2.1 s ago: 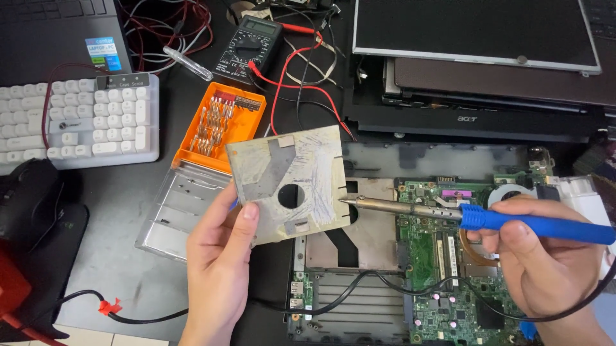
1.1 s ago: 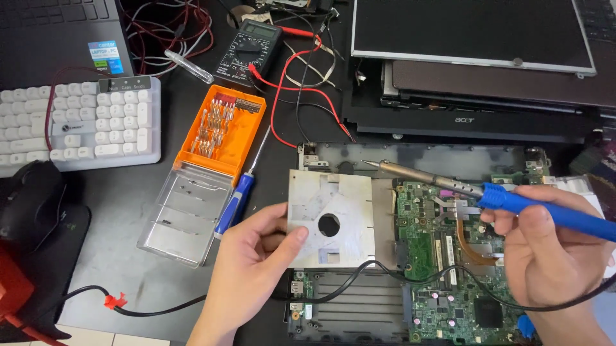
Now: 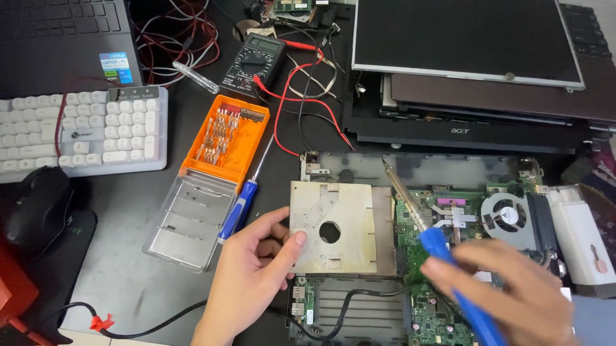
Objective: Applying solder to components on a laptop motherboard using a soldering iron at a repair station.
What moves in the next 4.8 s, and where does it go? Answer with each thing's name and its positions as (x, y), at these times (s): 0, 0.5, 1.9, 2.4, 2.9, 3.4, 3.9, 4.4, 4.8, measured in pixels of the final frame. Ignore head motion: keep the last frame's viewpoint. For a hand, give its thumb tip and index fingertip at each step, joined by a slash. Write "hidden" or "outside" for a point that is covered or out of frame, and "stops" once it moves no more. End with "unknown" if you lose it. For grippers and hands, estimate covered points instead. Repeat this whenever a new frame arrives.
blue-handled soldering iron: (435, 244) (398, 258) (375, 260) (376, 264) (367, 219) stops
left hand: (301, 238)/(302, 211) (301, 240)/(299, 211) (298, 241)/(291, 211) (239, 271)/(243, 243) outside outside outside outside outside
right hand: (437, 292)/(422, 256) outside/(378, 271) (405, 295)/(360, 283) (374, 303)/(350, 284) (74, 329)/(88, 314) outside outside outside outside

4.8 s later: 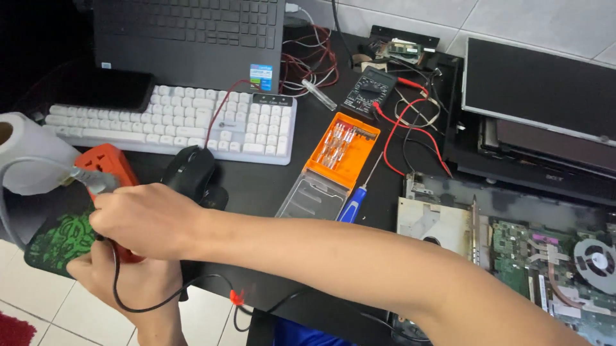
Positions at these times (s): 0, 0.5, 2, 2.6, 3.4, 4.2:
blue-handled soldering iron: (475, 245) (475, 245) (475, 245) (475, 245) (499, 292) (600, 321)
black power plug with cord: hidden hidden (398, 241) (356, 216) (359, 212) (352, 212)
left hand: (153, 230)/(131, 252) (164, 214)/(122, 230) (444, 324)/(434, 327) (400, 277)/(396, 270) (392, 272)/(388, 270) (396, 284)/(390, 275)
right hand: (140, 226)/(133, 230) (82, 171)/(76, 181) (481, 287)/(487, 274) (533, 333)/(475, 307) (528, 341)/(524, 339) outside

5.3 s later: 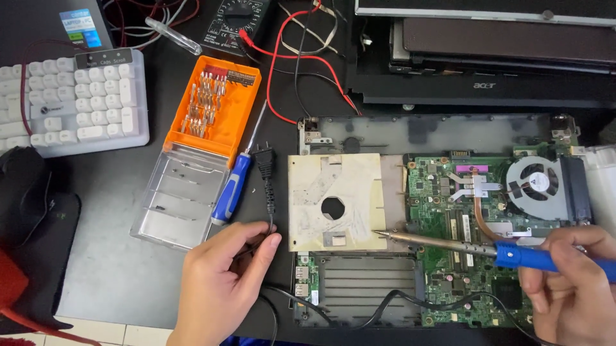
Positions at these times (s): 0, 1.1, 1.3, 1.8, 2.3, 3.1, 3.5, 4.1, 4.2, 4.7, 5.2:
blue-handled soldering iron: (509, 256) (515, 253) (509, 260) (508, 248) (506, 247) (520, 229) (534, 245) (485, 242) (486, 243) (480, 248) (475, 247)
right hand: (560, 243)/(551, 253) (573, 247)/(549, 253) (566, 249)/(545, 249) (567, 243)/(546, 244) (562, 240)/(547, 240) (564, 217)/(541, 218) (585, 232)/(557, 230) (529, 237)/(511, 223) (530, 238)/(513, 225) (527, 241)/(507, 227) (523, 239)/(501, 225)

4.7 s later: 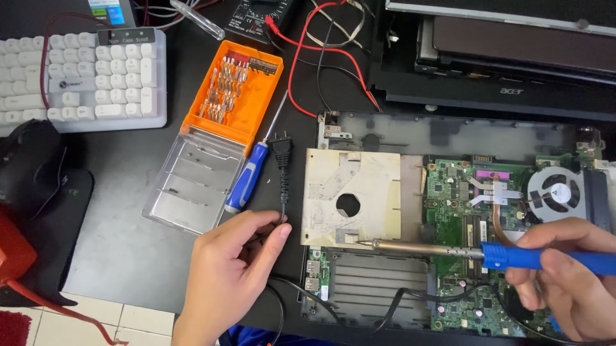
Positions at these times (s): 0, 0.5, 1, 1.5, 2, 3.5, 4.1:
blue-handled soldering iron: (496, 256) (491, 254) (487, 257) (486, 261) (486, 260) (487, 269) (493, 273)
right hand: (544, 252)/(522, 237) (540, 250)/(517, 234) (535, 259)/(515, 238) (535, 262)/(516, 245) (540, 254)/(512, 244) (542, 270)/(519, 254) (550, 270)/(524, 259)

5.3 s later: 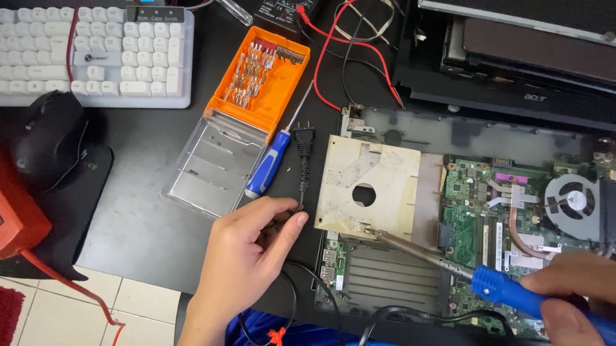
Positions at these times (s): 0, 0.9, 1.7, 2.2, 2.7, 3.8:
blue-handled soldering iron: (489, 284) (480, 285) (467, 296) (467, 293) stops
right hand: (547, 302)/(520, 272) (531, 297)/(514, 279) (516, 327)/(493, 288) (517, 321)/(491, 288) (520, 318)/(500, 283) (522, 318)/(501, 283)

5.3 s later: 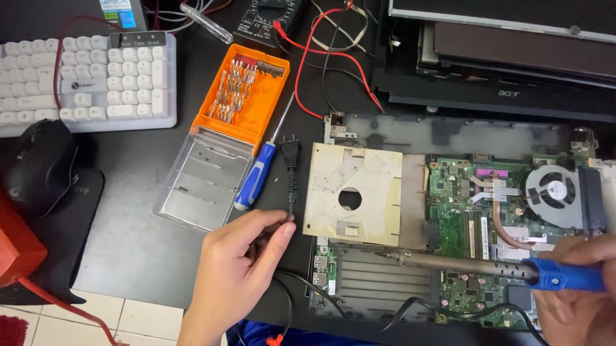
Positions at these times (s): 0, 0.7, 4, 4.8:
blue-handled soldering iron: (542, 274) (527, 263) hidden (534, 254)
black power plug with cord: (291, 155) (290, 154) hidden (310, 161)
clear tube of solder wire: (207, 23) (207, 23) (279, 207) hidden
left hand: (288, 230)/(291, 226) (287, 230)/(290, 224) (279, 211)/(281, 129) (405, 258)/(421, 243)
right hand: (570, 278)/(565, 302) (584, 256)/(556, 257) unknown

